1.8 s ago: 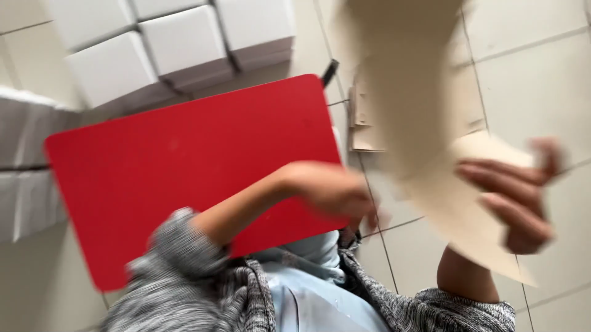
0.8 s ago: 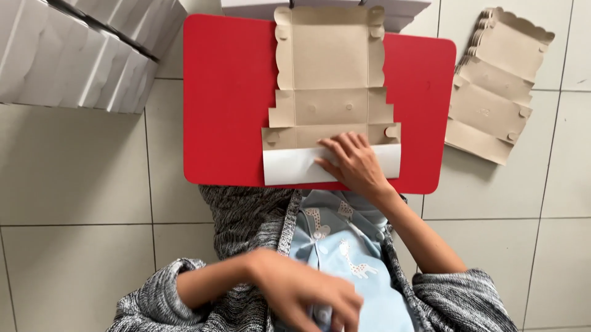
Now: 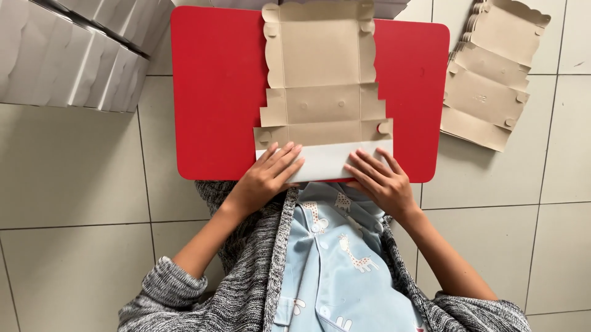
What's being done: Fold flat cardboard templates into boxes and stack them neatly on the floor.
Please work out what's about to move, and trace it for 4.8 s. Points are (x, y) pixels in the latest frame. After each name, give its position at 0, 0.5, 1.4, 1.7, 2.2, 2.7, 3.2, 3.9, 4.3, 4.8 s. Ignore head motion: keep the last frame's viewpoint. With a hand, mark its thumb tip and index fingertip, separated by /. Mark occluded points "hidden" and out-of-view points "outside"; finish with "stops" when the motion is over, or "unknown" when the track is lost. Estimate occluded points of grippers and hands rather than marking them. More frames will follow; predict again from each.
white and brown cardboard box template: (322, 100) (322, 81) (325, 85) (322, 90) (324, 86) (332, 90) (357, 94) (326, 110) (321, 104) (299, 98)
left hand: (301, 185)/(305, 159) (288, 98)/(252, 74) (319, 103)/(322, 68) (320, 99)/(310, 63) (308, 80)/(290, 40) (318, 53)/(317, 42) (365, 116)/(357, 108) (363, 148)/(350, 143) (361, 150)/(358, 144) (356, 150)/(360, 133)
right hand: (345, 180)/(345, 166) (366, 104)/(373, 92) (326, 68)/(344, 35) (323, 59)/(331, 50) (350, 74)/(366, 47) (378, 65)/(410, 37) (419, 107)/(436, 107) (381, 140)/(392, 146) (366, 143)/(373, 150) (356, 146)/(360, 148)

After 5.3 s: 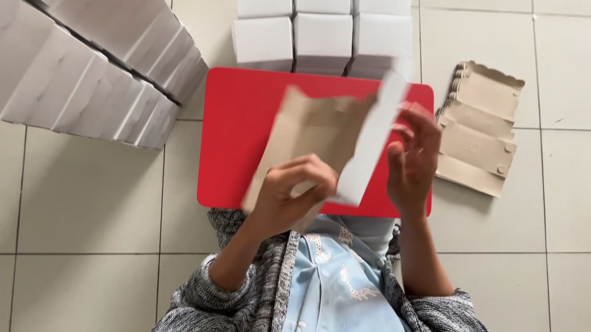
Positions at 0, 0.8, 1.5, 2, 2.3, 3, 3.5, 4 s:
white and brown cardboard box template: (323, 148) (335, 135) (331, 147) (321, 146) (322, 147) (318, 139) (302, 127) (302, 124)
left hand: (336, 187)/(337, 191) (341, 178)/(354, 144) (349, 197)/(341, 176) (345, 193)/(347, 178) (349, 196)/(351, 181) (320, 233)/(305, 178) (333, 190)/(323, 160) (305, 174)/(322, 154)
right hand: (396, 143)/(411, 110) (367, 168)/(371, 161) (352, 176)/(360, 172) (353, 172)/(351, 174) (352, 173)/(349, 171) (313, 207)/(313, 199) (368, 131)/(379, 116) (398, 91)/(395, 82)

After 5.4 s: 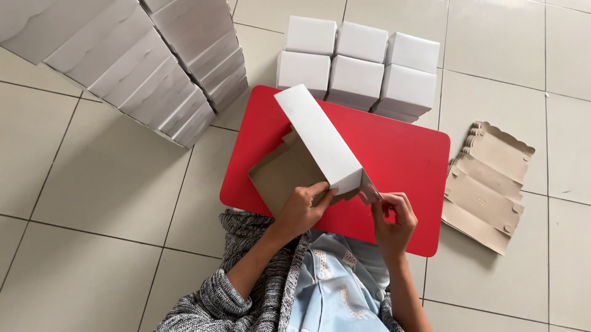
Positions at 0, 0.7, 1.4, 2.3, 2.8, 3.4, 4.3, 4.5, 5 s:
white and brown cardboard box template: (312, 152) (321, 150) (320, 150) (298, 169) (304, 173) (309, 171) (316, 150) (337, 204) (369, 182)
left hand: (335, 194)/(334, 194) (348, 190)/(350, 189) (355, 195)/(351, 189) (338, 202)/(335, 198) (345, 202)/(342, 194) (349, 203)/(348, 204) (332, 201)/(347, 191) (331, 199)/(353, 192) (346, 235)/(373, 212)
right hand: (375, 195)/(377, 198) (360, 195)/(363, 201) (352, 187)/(354, 184) (343, 202)/(360, 183) (360, 194)/(358, 192) (357, 194)/(357, 193) (396, 208)/(386, 162) (388, 230)/(379, 166) (405, 223)/(414, 174)

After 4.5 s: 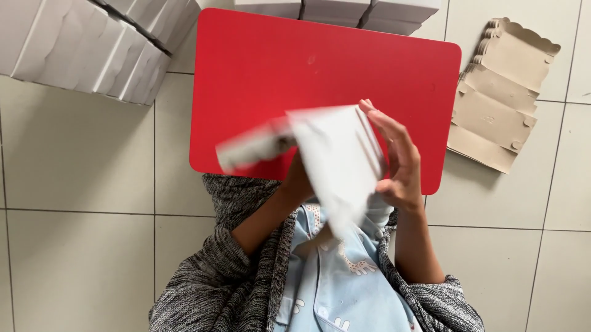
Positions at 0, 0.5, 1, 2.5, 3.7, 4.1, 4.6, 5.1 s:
white and brown cardboard box template: (323, 161) (360, 129) (359, 128) (344, 131) (342, 129) (347, 124) (344, 118) (343, 112)
left hand: (318, 151)/(343, 140) (338, 189)/(367, 161) (364, 144)/(370, 153) (347, 121)/(346, 129) (354, 137)/(361, 128) (367, 161)/(361, 137) (359, 151)/(353, 129) (364, 139)/(365, 123)
right hand: (384, 199)/(371, 113) (405, 183)/(417, 114) (393, 142)/(407, 116) (363, 173)/(387, 111) (364, 121)/(364, 112) (359, 134)/(367, 102) (364, 151)/(389, 146) (377, 140)/(381, 147)

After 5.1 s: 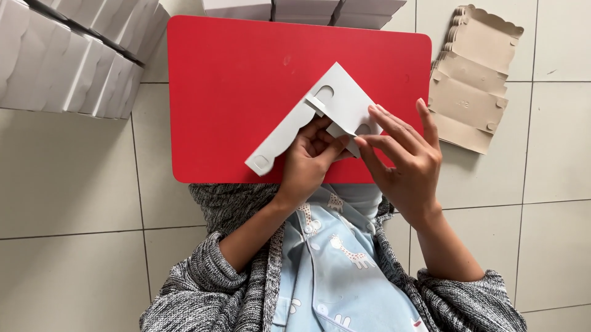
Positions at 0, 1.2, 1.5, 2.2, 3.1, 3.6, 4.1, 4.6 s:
white and brown cardboard box template: (323, 113) (323, 137) (336, 135) (325, 115) (287, 120) outside outside outside
left hand: (346, 137)/(345, 121) (247, 123)/(289, 128) (330, 139)/(306, 76) (319, 122)/(291, 60) (283, 145)/(236, 112) outside outside outside
right hand: (358, 138)/(362, 144) (388, 99)/(384, 89) (349, 114)/(373, 70) (327, 177)/(334, 120) (328, 116)/(324, 110) outside/(304, 0) outside outside

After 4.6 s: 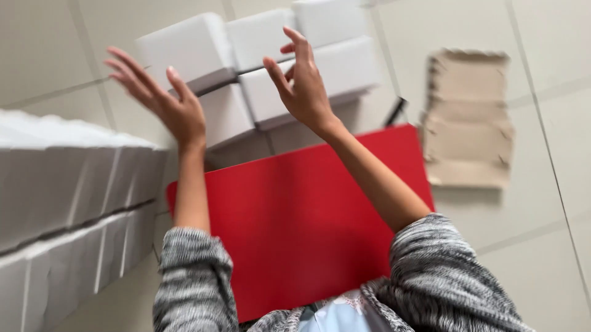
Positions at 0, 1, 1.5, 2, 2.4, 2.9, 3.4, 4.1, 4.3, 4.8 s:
white and brown cardboard box template: (468, 120) (468, 120) (462, 124) (471, 128) (466, 128) (469, 130) (483, 129) (465, 200) (355, 234) (302, 224)
left hand: (165, 68)/(118, 57) (419, 166)/(427, 154) (424, 168)/(426, 168) (425, 166)/(423, 167) (423, 161)/(422, 159) (434, 165)/(432, 168) (421, 197)/(421, 195) (362, 156)/(409, 116) (241, 200)/(277, 173) (331, 285)/(316, 249)
right hand: (268, 61)/(286, 31) (442, 185)/(443, 163) (444, 184)/(444, 169) (451, 188)/(452, 171) (450, 189)/(450, 169) (452, 180)/(447, 169) (504, 163)/(496, 165) (469, 256)/(476, 263) (390, 297)/(379, 292) (312, 262)/(312, 239)

